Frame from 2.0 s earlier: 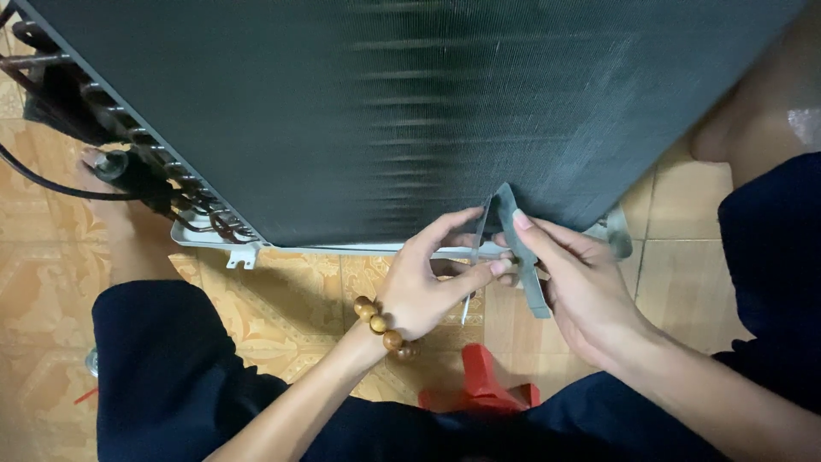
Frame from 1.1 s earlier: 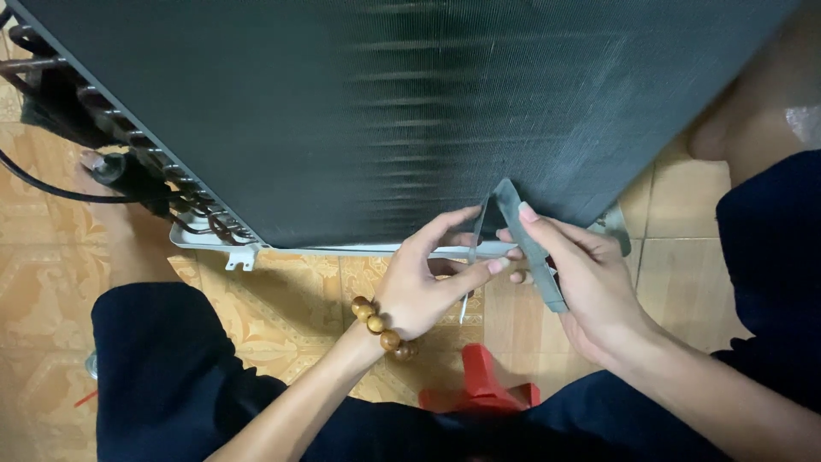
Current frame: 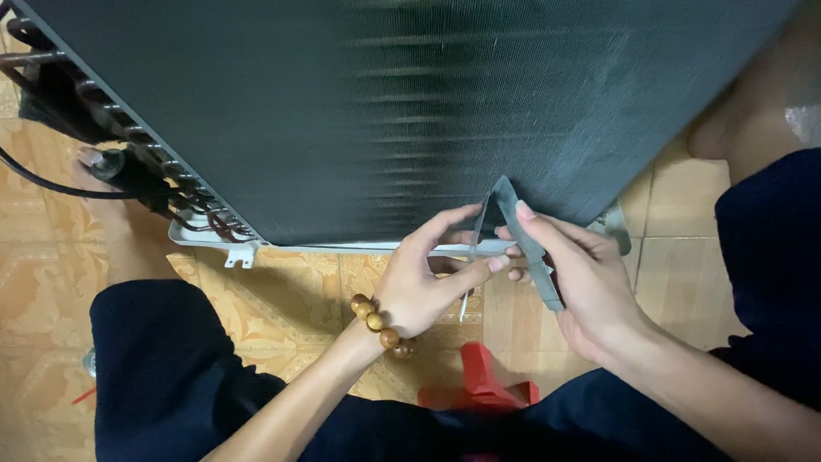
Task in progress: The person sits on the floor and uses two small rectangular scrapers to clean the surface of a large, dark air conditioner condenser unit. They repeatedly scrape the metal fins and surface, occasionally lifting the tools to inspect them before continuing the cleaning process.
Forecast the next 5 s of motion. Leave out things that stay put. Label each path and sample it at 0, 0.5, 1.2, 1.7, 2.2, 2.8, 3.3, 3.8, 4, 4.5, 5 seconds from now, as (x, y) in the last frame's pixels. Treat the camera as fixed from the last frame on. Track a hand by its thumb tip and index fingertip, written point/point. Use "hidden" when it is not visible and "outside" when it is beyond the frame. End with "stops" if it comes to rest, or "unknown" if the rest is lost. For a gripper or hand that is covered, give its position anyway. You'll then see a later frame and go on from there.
metal scraper with white label: (473, 254) (474, 253) (472, 253) (472, 253) (474, 247) (467, 280) (407, 296) (381, 268) (358, 269) (332, 255) (290, 269)
notched gray metal scraper: (529, 244) (531, 242) (524, 245) (519, 248) (513, 262) (506, 252) (468, 282) (445, 248) (451, 209) (468, 188) (477, 208)
left hand: (495, 263)/(477, 204) (498, 263)/(480, 202) (496, 263)/(479, 201) (494, 262)/(477, 204) (496, 257)/(476, 199) (492, 288)/(469, 245) (418, 293)/(393, 243) (371, 262)/(383, 244) (384, 294)/(366, 233) (336, 329)/(322, 213) (307, 365)/(301, 202)
right hand: (517, 209)/(509, 216) (517, 207)/(510, 214) (515, 211)/(505, 218) (511, 212)/(499, 218) (497, 230)/(490, 237) (504, 230)/(484, 219) (436, 253)/(425, 255) (446, 278)/(455, 212) (450, 257)/(445, 202) (540, 234)/(523, 189) (565, 204)/(539, 209)

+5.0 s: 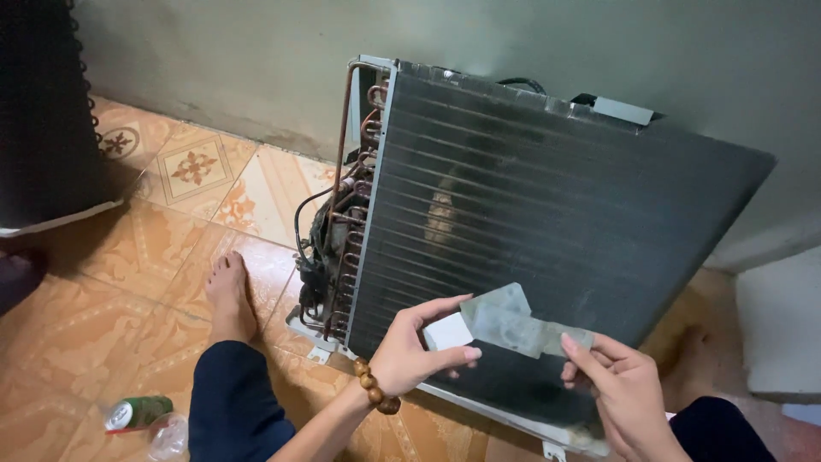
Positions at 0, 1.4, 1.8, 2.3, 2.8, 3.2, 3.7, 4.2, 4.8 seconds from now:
metal scraper with white label: (470, 321) (453, 333) (450, 342) (448, 345) (455, 339) (459, 326) (467, 320) (477, 315) (472, 334)
notched gray metal scraper: (531, 335) (512, 352) (510, 355) (505, 359) (513, 349) (522, 340) (530, 334) (546, 332) (539, 360)
left hand: (472, 356)/(475, 300) (464, 350)/(456, 323) (465, 355)/(457, 336) (463, 355)/(455, 343) (471, 369)/(459, 326) (460, 347)/(456, 315) (453, 328)/(461, 304) (462, 327)/(467, 302) (453, 338)/(466, 318)
right hand: (573, 344)/(560, 345) (539, 362)/(527, 375) (538, 361)/(530, 382) (534, 367)/(528, 389) (544, 356)/(533, 368) (553, 350)/(541, 362) (566, 344)/(555, 355) (588, 339)/(574, 347) (578, 362)/(567, 374)

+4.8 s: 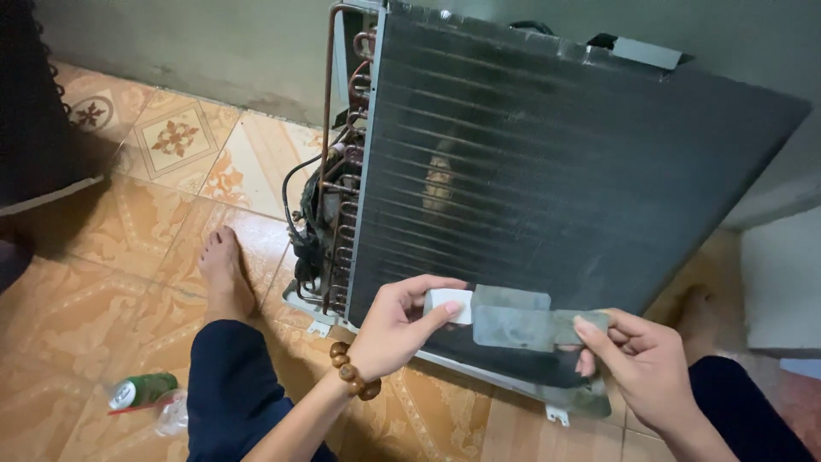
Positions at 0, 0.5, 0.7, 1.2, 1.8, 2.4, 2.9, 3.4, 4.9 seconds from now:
metal scraper with white label: (473, 305) (467, 322) (467, 321) (466, 319) (439, 267) (444, 265) (448, 266) (448, 266) (402, 223)
notched gray metal scraper: (543, 329) (533, 340) (528, 341) (522, 345) (564, 285) (564, 276) (567, 275) (574, 269) (596, 217)
left hand: (453, 310)/(466, 289) (458, 325)/(471, 303) (456, 324)/(467, 305) (452, 320)/(460, 301) (428, 277)/(421, 259) (435, 277)/(428, 258) (438, 280)/(433, 261) (436, 280)/(431, 260) (417, 251)/(407, 209)
right hand: (585, 330)/(572, 342) (569, 336)/(558, 350) (565, 337)/(551, 356) (560, 350)/(545, 360) (591, 302)/(582, 308) (586, 298)/(580, 305) (589, 299)/(584, 296) (598, 290)/(591, 294) (582, 242)/(584, 231)

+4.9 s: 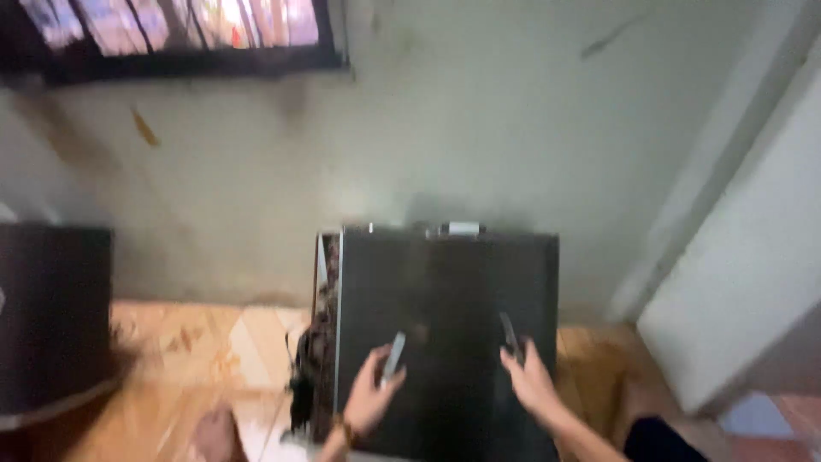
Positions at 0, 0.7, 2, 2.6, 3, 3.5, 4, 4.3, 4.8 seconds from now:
metal scraper with white label: (391, 359) (390, 248) (403, 257) (437, 264) (440, 270) stops
notched gray metal scraper: (511, 338) (548, 239) (505, 272) (489, 273) stops
left hand: (403, 376)/(394, 351) (402, 257)/(394, 258) (408, 273)/(402, 248) (439, 275)/(434, 254) (439, 278)/(437, 259) stops
right hand: (505, 355)/(509, 349) (549, 246)/(555, 248) (502, 279)/(528, 283) (483, 279)/(518, 283) stops

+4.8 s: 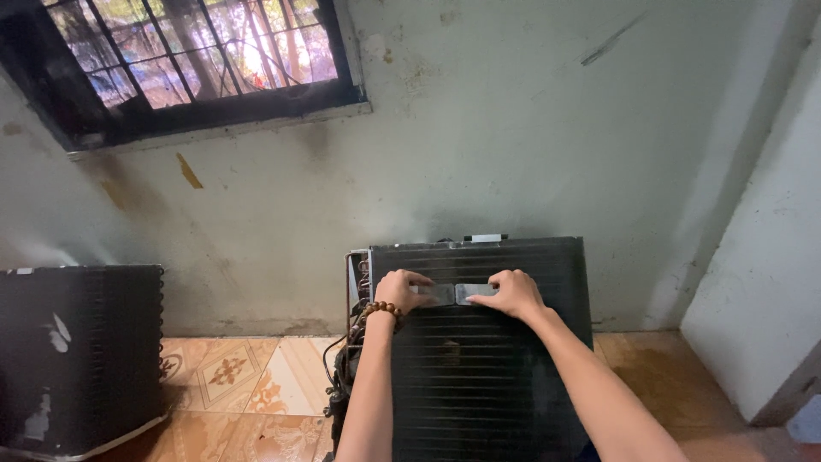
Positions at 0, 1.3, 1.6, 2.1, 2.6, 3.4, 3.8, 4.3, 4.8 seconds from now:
metal scraper with white label: (434, 294) (434, 294) (433, 295) (436, 294) (435, 293) (435, 293) (435, 289) (426, 260) (412, 239)
notched gray metal scraper: (476, 294) (475, 294) (474, 295) (477, 295) (476, 293) (475, 294) (477, 284) (513, 250) (493, 253)
left hand: (432, 302)/(430, 284) (433, 299)/(429, 282) (430, 299)/(429, 283) (429, 294)/(432, 282) (431, 298)/(431, 281) (435, 297)/(435, 283) (435, 296)/(435, 280) (442, 276)/(423, 248) (412, 240)/(416, 249)
right hand: (473, 300)/(502, 299) (472, 300)/(498, 299) (471, 301)/(498, 300) (473, 302)/(500, 301) (472, 301)/(494, 299) (468, 300)/(493, 299) (474, 291)/(502, 294) (496, 261)/(513, 255) (483, 259)/(493, 251)

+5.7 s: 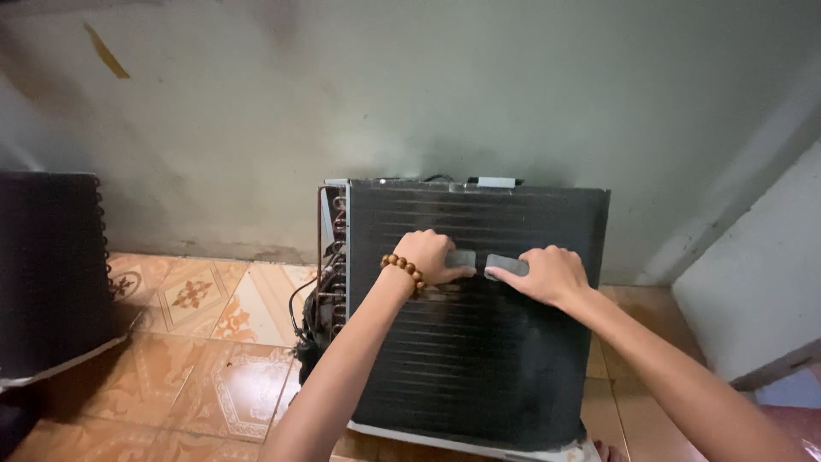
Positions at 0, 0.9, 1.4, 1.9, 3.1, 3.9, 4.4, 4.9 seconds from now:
metal scraper with white label: (455, 261) (465, 277) (465, 278) (464, 277) (461, 277) (452, 276) stops
notched gray metal scraper: (509, 267) (502, 280) (502, 282) (501, 282) (506, 282) (519, 282) (525, 273) (522, 282)
left hand: (466, 274)/(445, 258) (466, 283)/(451, 275) (467, 283)/(452, 277) (467, 282)/(453, 276) (465, 285)/(450, 275) (458, 282)/(440, 274) stops
right hand: (493, 272)/(529, 283) (492, 280)/(517, 279) (492, 281)/(516, 277) (490, 282)/(515, 279) (495, 283)/(520, 281) (507, 281)/(534, 280) (513, 272)/(545, 282) (512, 280)/(541, 283)

